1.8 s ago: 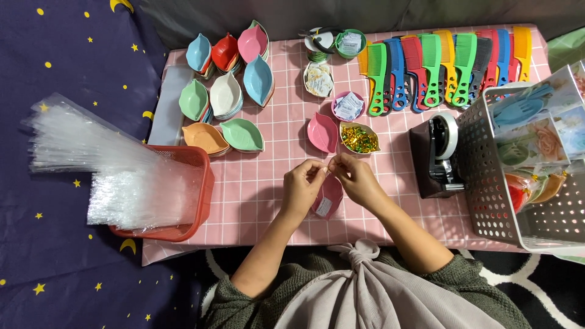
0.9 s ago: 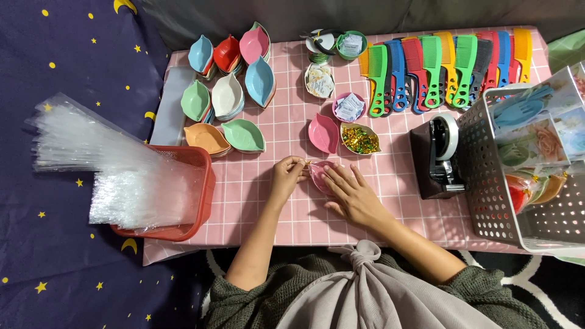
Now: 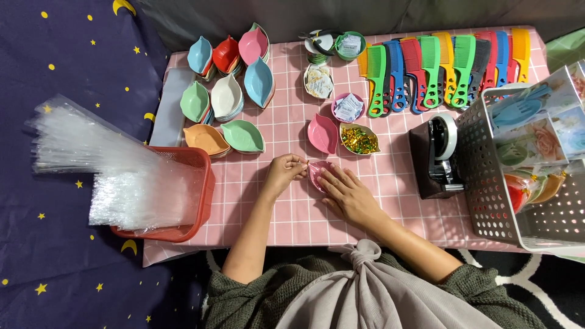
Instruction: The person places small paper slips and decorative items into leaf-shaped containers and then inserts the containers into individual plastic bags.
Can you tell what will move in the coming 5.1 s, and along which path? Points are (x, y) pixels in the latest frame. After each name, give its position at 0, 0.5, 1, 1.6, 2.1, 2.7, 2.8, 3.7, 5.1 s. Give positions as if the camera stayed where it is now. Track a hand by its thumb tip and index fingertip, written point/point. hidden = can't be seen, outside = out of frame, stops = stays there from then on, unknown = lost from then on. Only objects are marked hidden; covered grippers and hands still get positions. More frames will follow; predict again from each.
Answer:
pink leaf bowl in clear bag: (320, 175) (320, 175) (320, 175) (325, 176) (348, 182) (554, 214) outside (521, 191) (513, 185)
left hand: (305, 166)/(305, 161) (305, 167)/(307, 161) (306, 167)/(307, 162) (305, 167)/(307, 160) (336, 164)/(337, 156) (291, 147)/(293, 142) (292, 147)/(294, 141) (290, 147)/(291, 141) (275, 165)/(274, 156)
right hand: (323, 200)/(318, 179) (323, 196)/(317, 179) (327, 195)/(317, 180) (340, 193)/(332, 175) (343, 169)/(339, 158) unknown

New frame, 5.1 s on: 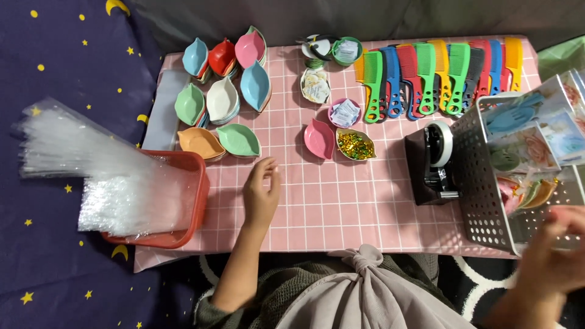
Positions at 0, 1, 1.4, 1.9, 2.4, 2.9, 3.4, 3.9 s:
green leaf bowl: (239, 140) (239, 140) (239, 140) (239, 140) (245, 142) (279, 133) (281, 133) (315, 115)
clear plastic bag: hidden hidden hidden hidden (165, 188) (169, 186) (227, 176) (293, 166)
left hand: (274, 171)/(273, 162) (150, 212)/(150, 207) (140, 220)/(143, 217) (164, 215)/(159, 217) (171, 203)/(155, 202) (151, 201)/(152, 200) (216, 191)/(218, 190) (283, 171)/(286, 173)

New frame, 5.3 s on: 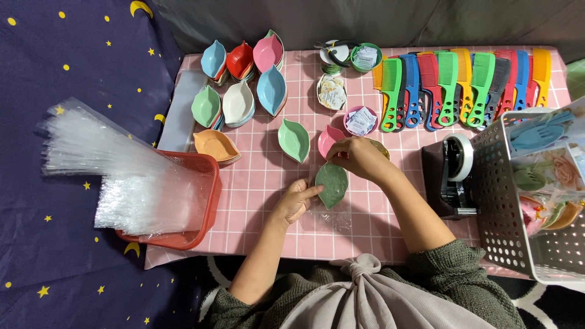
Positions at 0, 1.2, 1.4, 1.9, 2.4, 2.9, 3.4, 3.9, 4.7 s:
green leaf bowl: (331, 184) (327, 179) (329, 180) (328, 183) (327, 183) (331, 175) (345, 155) (340, 164) (336, 172)
clear plastic bag: (331, 199) (328, 197) (329, 197) (329, 198) (327, 198) (329, 186) (338, 166) stops
small white paper slip: hidden (361, 113) (338, 142) (327, 168) (327, 178) (333, 173) (344, 153) (340, 163) (336, 171)
left hand: (323, 184)/(325, 179) (316, 177)/(319, 176) (319, 179)/(321, 176) (318, 179)/(318, 176) (319, 179)/(316, 178) (309, 163)/(319, 159) (312, 166)/(326, 158) (316, 169)/(322, 161) (320, 171)/(322, 163)
right hand: (333, 160)/(329, 159) (372, 115)/(368, 110) (348, 138)/(340, 132) (329, 162)/(327, 162) (330, 168)/(330, 165) (341, 151)/(336, 149) (358, 133)/(353, 129) (355, 138)/(352, 130) (354, 143)/(354, 136)

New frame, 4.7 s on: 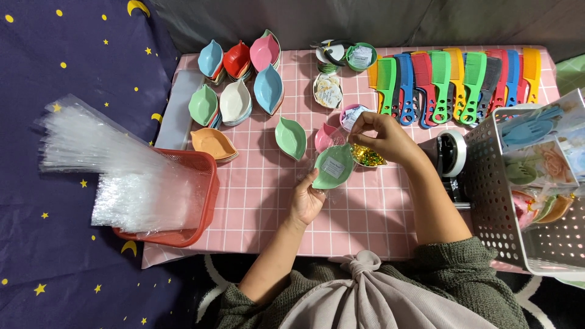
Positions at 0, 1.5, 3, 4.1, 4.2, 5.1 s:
green leaf bowl: (333, 167) (329, 175) (343, 187) (339, 188) stops
clear plastic bag: (335, 164) (329, 169) (341, 180) stops
left hand: (317, 168)/(319, 160) (309, 151)/(313, 145) (328, 165)/(330, 162) (325, 171)/(325, 168) (326, 170)/(326, 167) (327, 172)/(332, 162)
right hand: (350, 140)/(350, 132) (351, 156)/(353, 153) (334, 173)/(336, 158) (330, 172)/(328, 163) (331, 170)/(329, 164) (335, 171)/(332, 166)

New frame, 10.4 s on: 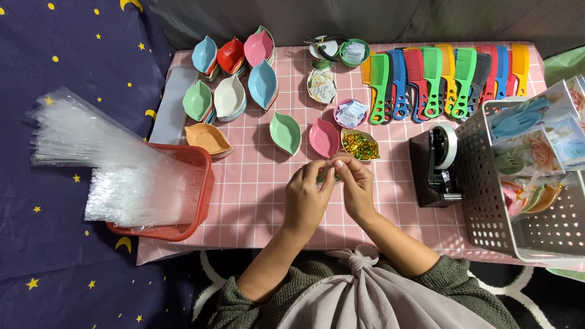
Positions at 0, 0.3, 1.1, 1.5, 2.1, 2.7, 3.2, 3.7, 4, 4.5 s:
green leaf bowl: (327, 175) (329, 172) (331, 166) (333, 162) (334, 157) (337, 195) (322, 187) stops
clear plastic bag: (328, 173) (330, 170) (332, 165) (330, 164) (331, 159) (336, 195) (321, 184) stops
left hand: (331, 171)/(327, 164) (330, 168)/(327, 164) (326, 165)/(328, 163) (327, 164)/(329, 162) (321, 163)/(328, 156) (332, 178)/(339, 165) (315, 171)/(317, 165) (309, 170)/(312, 165) (309, 170)/(312, 165) (314, 171)/(315, 166)
right hand: (337, 162)/(327, 165) (339, 161)/(331, 160) (337, 165)/(332, 163) (332, 163)/(329, 160) (329, 163)/(327, 161) (327, 171)/(328, 168) (318, 202)/(317, 176) (309, 221)/(311, 184) (308, 219)/(310, 184) (312, 220)/(314, 187)

